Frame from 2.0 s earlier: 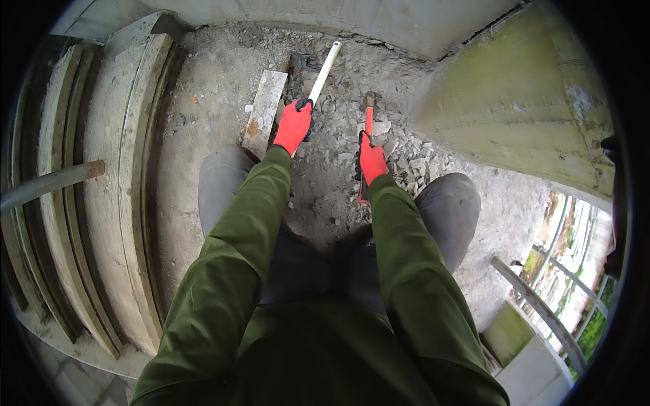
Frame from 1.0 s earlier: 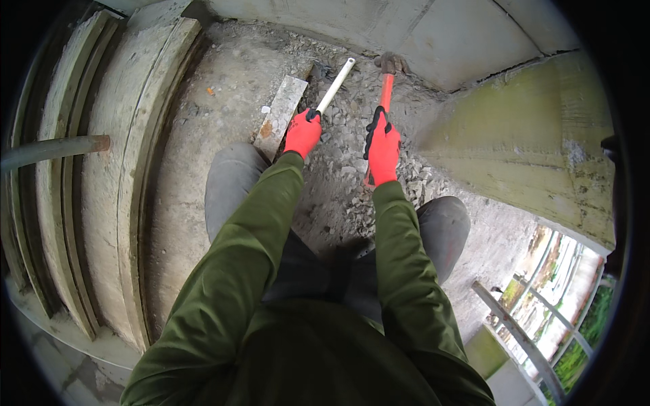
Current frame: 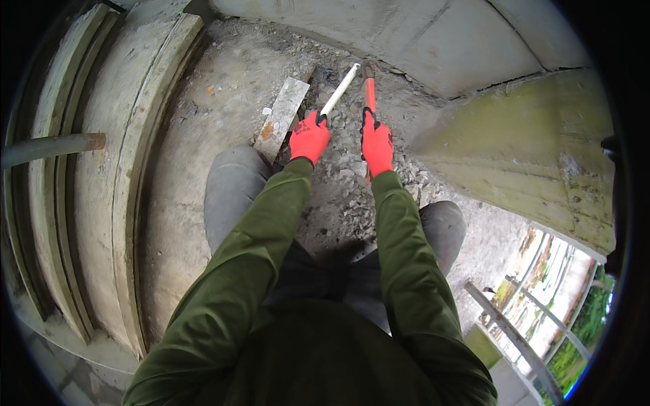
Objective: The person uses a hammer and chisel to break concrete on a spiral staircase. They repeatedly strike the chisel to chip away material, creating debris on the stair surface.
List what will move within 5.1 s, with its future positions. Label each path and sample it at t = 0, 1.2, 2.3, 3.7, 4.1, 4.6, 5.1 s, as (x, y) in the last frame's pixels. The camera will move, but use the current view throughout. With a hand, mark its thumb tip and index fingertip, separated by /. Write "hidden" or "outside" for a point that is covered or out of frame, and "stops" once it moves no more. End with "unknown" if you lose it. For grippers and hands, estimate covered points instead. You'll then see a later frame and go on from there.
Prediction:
red-handled claw hammer: (371, 107) (403, 59) (438, 70) (425, 73) (384, 95) (369, 89) (389, 129)
white pipe-like chisel: (334, 98) (328, 99) (336, 100) (337, 104) (336, 105) (342, 108) (345, 108)
left hand: (322, 121)/(315, 116) (319, 119)/(313, 119) (330, 120)/(325, 122) (332, 122)/(328, 127) (329, 119)/(326, 123) (332, 117)/(327, 126) (341, 125)/(334, 128)
right hand: (365, 109)/(365, 129) (389, 77)/(379, 86) (403, 78)/(388, 91) (398, 81)/(400, 101) (371, 103)/(379, 117) (359, 100)/(369, 114) (380, 132)/(381, 148)

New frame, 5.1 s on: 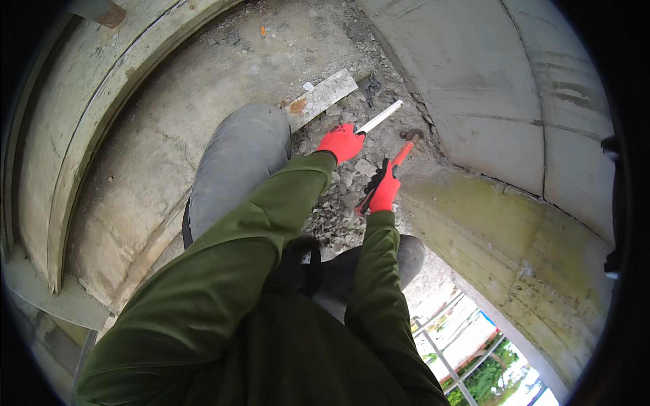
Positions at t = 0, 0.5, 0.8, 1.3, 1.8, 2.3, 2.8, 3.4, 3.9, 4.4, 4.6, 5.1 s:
red-handled claw hammer: (397, 162) (379, 172) (373, 172) (376, 173) (377, 175) (387, 169) (412, 146) (428, 155) (408, 141) (406, 163) (409, 160) (409, 154)
right hand: (389, 160)/(381, 173) (368, 169)/(364, 186) (365, 171)/(362, 189) (370, 171)/(362, 189) (369, 172)/(362, 188) (383, 168)/(372, 184) (403, 148)/(395, 162) (407, 147)/(403, 161) (395, 144)/(396, 157) (393, 163)/(389, 176) (398, 159)/(392, 172) (404, 155)/(389, 168)

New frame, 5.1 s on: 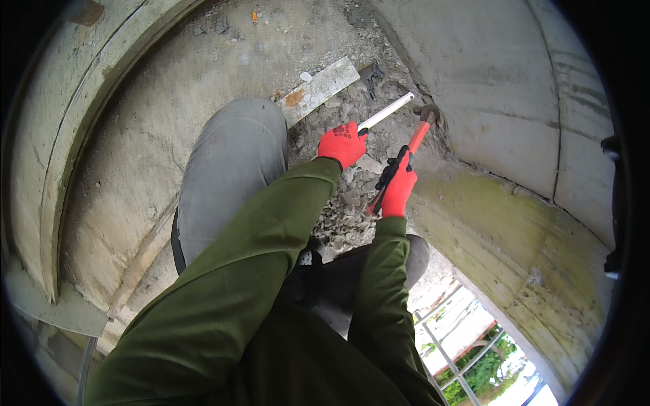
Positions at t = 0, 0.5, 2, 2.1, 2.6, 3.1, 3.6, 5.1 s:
red-handled claw hammer: (412, 148) (414, 133) (466, 134) (470, 137) (433, 140) (413, 144) (395, 137) (380, 152)
white pipe-like chisel: (377, 119) (381, 116) (371, 118) (374, 118) (371, 124) (371, 121) (367, 117) (361, 121)
right hand: (407, 149)/(391, 163) (414, 130)/(400, 145) (457, 138)/(436, 144) (450, 139)/(431, 145) (425, 145)/(408, 158) (411, 147)/(393, 162) (392, 139)/(382, 153) (376, 150)/(368, 165)

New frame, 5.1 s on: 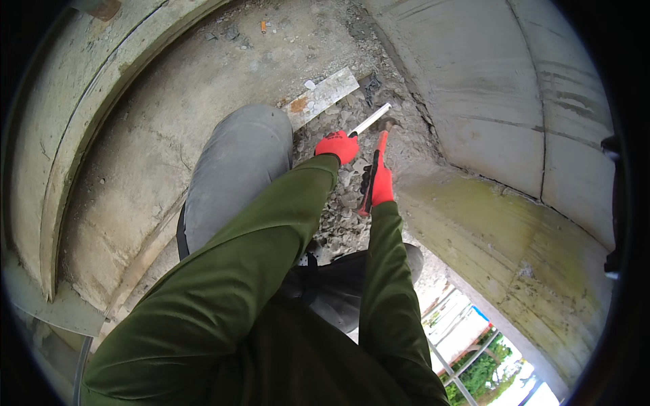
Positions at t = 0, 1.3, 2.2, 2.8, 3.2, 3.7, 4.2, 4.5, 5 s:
red-handled claw hammer: (380, 157) (365, 164) (439, 139) (406, 145) (396, 147) (398, 133) (407, 138) (432, 150) (407, 137)
white pipe-like chisel: (363, 127) (366, 105) (359, 103) (357, 134) (367, 116) (369, 119) stops
left hand: (356, 136)/(342, 140) (352, 116)/(340, 109) (347, 115)/(333, 109) (345, 147)/(332, 140) (356, 131)/(345, 130) (359, 133)/(348, 135) (363, 135)/(351, 136) stops
right hand: (375, 155)/(368, 169) (359, 164)/(348, 177) (428, 142)/(409, 147) (401, 149)/(381, 161) (392, 150)/(373, 163) (392, 136)/(378, 150) (408, 140)/(392, 154) (420, 145)/(405, 151) (412, 145)/(400, 153)

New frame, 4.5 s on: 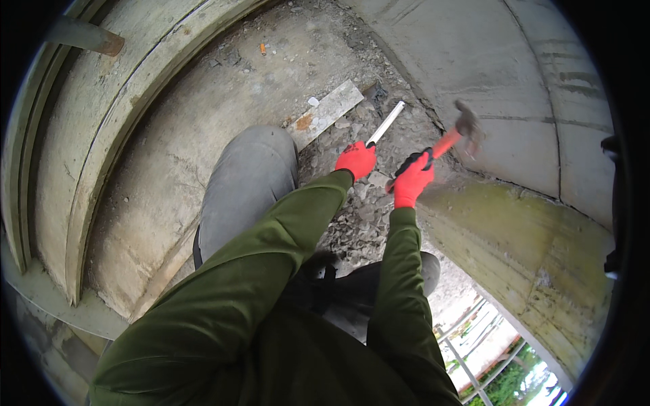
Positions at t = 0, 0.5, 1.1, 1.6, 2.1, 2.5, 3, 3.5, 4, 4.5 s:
red-handled claw hammer: (437, 152) (411, 142) (400, 147) (399, 147) (399, 142) (402, 142) (400, 148) (387, 167) (385, 179) (383, 165)
white pipe-like chisel: (380, 132) (376, 131) (370, 137) (370, 130) (366, 133) (369, 127) (367, 130) (361, 140) (382, 157) (249, 76)
left hand: (370, 146)/(359, 149) (370, 146)/(359, 150) (365, 147)/(352, 151) (363, 142)/(350, 149) (359, 141)/(347, 147) (362, 142)/(348, 149) (359, 146)/(346, 154) (355, 150)/(341, 155) (378, 154)/(370, 169) (229, 103)/(231, 79)
right hand: (424, 149)/(411, 157) (416, 150)/(405, 159) (401, 143)/(391, 159) (399, 147)/(387, 165) (399, 143)/(387, 161) (399, 144)/(388, 161) (393, 147)/(388, 165) (377, 168)/(376, 182) (375, 175)/(371, 187) (377, 163)/(368, 179)

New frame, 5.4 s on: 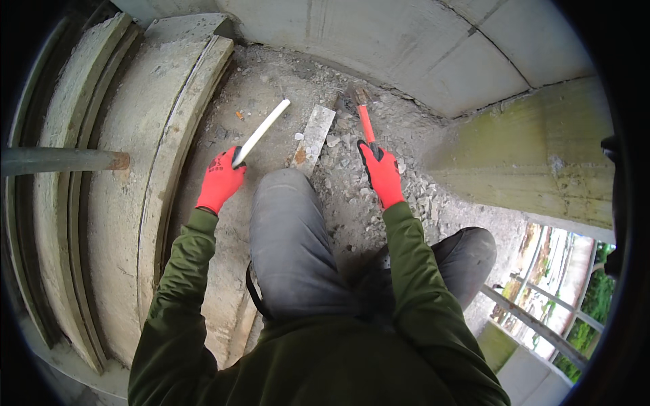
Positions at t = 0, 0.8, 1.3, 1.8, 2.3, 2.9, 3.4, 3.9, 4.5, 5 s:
red-handled claw hammer: (370, 137) (367, 174) (407, 139) (419, 135) (409, 136) (399, 127) (413, 135) (394, 150) (385, 171) (404, 126)
white pipe-like chisel: (255, 138) (335, 116) (344, 119) (343, 122) (358, 119) (347, 119) (344, 123) (342, 133) (348, 129) (351, 134)
left hand: (243, 168)/(237, 146) (319, 128)/(322, 113) (330, 137)/(335, 122) (336, 138)/(339, 122) (337, 136)/(340, 122) (340, 132)/(340, 122) (338, 132)/(339, 125) (341, 142)/(335, 134) (345, 143)/(336, 132) (346, 152)/(339, 155)
right hand: (360, 147)/(365, 165) (364, 175)/(357, 193) (402, 144)/(384, 152) (408, 135)/(390, 143) (392, 129)/(386, 142) (387, 129)/(389, 142) (389, 133)/(388, 144) (383, 150)/(384, 161) (376, 173)/(376, 185) (390, 131)/(391, 146)

